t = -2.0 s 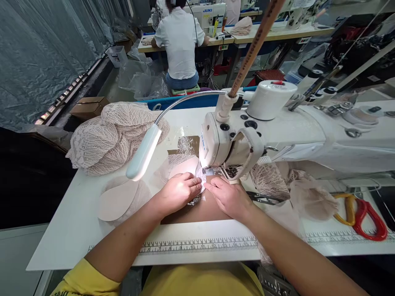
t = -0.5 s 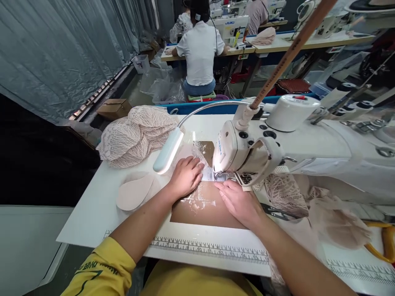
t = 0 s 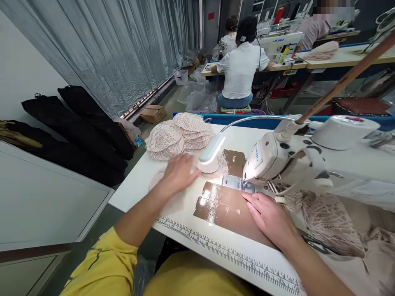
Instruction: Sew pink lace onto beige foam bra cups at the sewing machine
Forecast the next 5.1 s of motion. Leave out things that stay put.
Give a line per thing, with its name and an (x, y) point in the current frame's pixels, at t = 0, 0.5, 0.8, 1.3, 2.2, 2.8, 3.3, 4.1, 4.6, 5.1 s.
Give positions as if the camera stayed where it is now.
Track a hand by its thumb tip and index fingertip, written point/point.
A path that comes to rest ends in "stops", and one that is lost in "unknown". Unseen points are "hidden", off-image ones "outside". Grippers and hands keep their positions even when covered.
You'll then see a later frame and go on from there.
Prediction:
beige foam bra cup with pink lace: (165, 187) (200, 228) (227, 221) (230, 216) (229, 215) (225, 208) (224, 206) (224, 203) (225, 198) (225, 189)
left hand: (199, 170)/(194, 161) (201, 212)/(202, 205) (229, 199)/(239, 190) (235, 184)/(236, 187) (240, 203)/(244, 191) (236, 198)/(244, 196) (240, 200)/(245, 196) (238, 199)/(247, 195) (238, 196)/(248, 193) (237, 191)/(246, 188)
right hand: (251, 203)/(243, 195) (254, 202)/(245, 196) (248, 214)/(243, 216) (247, 207)/(243, 200) (248, 203)/(245, 194) (259, 198)/(250, 196) (256, 203)/(243, 195) (255, 202)/(244, 193) stops

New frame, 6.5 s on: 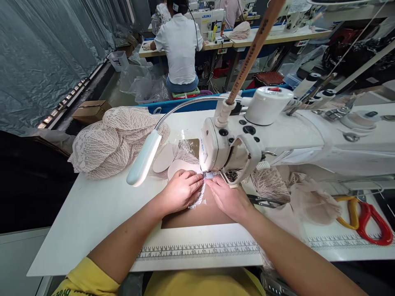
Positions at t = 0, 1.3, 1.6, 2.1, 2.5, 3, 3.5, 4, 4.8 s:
beige foam bra cup with pink lace: (186, 176) (184, 172) (184, 170) (183, 165) (182, 163) (182, 168) (182, 184) (182, 180) (178, 172)
left hand: (201, 191)/(207, 182) (202, 191)/(207, 183) (202, 189)/(207, 182) (199, 185)/(205, 181) (198, 183)/(204, 174) (199, 187)/(196, 176) (204, 197)/(205, 191) (202, 192)/(206, 182) (194, 184)/(203, 177)
right hand: (216, 186)/(205, 179) (215, 198)/(205, 198) (215, 195)/(207, 196) (216, 188)/(204, 181) (215, 186)/(204, 181) (216, 184)/(208, 180) (218, 189)/(206, 185) (218, 189)/(206, 183) (215, 193)/(204, 187)

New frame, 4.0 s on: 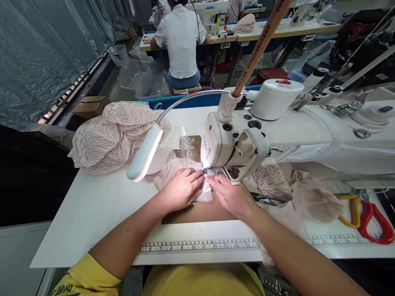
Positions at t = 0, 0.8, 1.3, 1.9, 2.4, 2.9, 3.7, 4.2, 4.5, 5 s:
beige foam bra cup with pink lace: (183, 177) (179, 168) (175, 163) (170, 162) (162, 167) (202, 196) (205, 218) (201, 220) (204, 216) (197, 212)
black thread snips: (266, 199) (266, 199) (266, 199) (261, 200) (256, 201) (249, 196) (224, 193) (224, 189) (226, 186) (222, 192)
left hand: (203, 189)/(207, 179) (195, 181)/(204, 174) (190, 174)/(199, 167) (190, 172)/(191, 163) (178, 168)/(178, 172) (203, 216)/(208, 215) (211, 196)/(205, 192) (211, 198)/(210, 196) (195, 197)/(192, 193) (196, 182)/(197, 173)
right hand: (219, 186)/(207, 180) (216, 190)/(205, 183) (212, 187)/(203, 179) (250, 195)/(255, 194) (264, 202)/(263, 199) (249, 198)/(265, 208) (215, 194)/(223, 201) (213, 196)/(211, 191) (218, 192)/(221, 194) (214, 195)/(218, 197)

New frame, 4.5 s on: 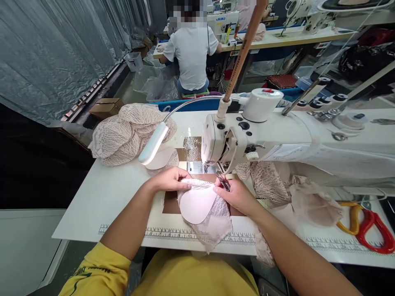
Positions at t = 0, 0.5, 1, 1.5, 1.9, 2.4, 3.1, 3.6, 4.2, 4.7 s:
beige foam bra cup with pink lace: (201, 207) (195, 204) (195, 205) (194, 200) (189, 193) (188, 194) (189, 187) (189, 182) (189, 176) (188, 168)
black thread snips: (223, 183) (219, 188) (212, 193) (211, 189) (212, 191) (210, 189) stops
left hand: (194, 189)/(192, 187) (196, 177)/(198, 170) (195, 176)/(200, 174) (199, 182)/(204, 173) (195, 178)/(203, 173) (202, 186)/(207, 175) (200, 180)/(206, 175) (199, 181)/(206, 177) (200, 179)/(206, 176) (198, 174)/(204, 170)
right hand: (215, 187)/(219, 190) (211, 190)/(215, 192) (212, 193)/(206, 187) (213, 191)/(206, 180) (216, 190)/(206, 182) (216, 189)/(205, 177) (217, 187)/(206, 175) (217, 187)/(206, 178) (217, 188)/(205, 177) (218, 187)/(206, 180)

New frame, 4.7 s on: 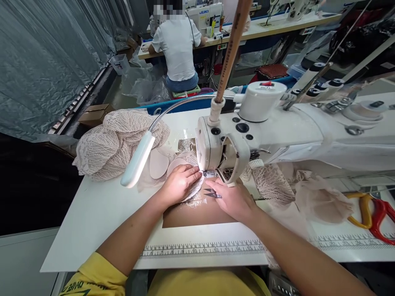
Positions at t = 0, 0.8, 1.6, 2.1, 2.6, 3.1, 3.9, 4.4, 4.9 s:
beige foam bra cup with pink lace: (185, 174) (196, 213) (197, 224) (197, 227) (197, 228) (202, 223) stops
left hand: (197, 181)/(203, 175) (197, 195)/(196, 182) (204, 204)/(207, 200) (206, 205)/(207, 206) (206, 206)/(206, 206) (201, 205)/(199, 202) (198, 197)/(202, 197) stops
right hand: (219, 192)/(206, 185) (207, 196)/(201, 182) (212, 196)/(205, 192) (208, 201)/(204, 200) (207, 203)/(204, 200) (209, 199)/(206, 191) (210, 198)/(203, 187) stops

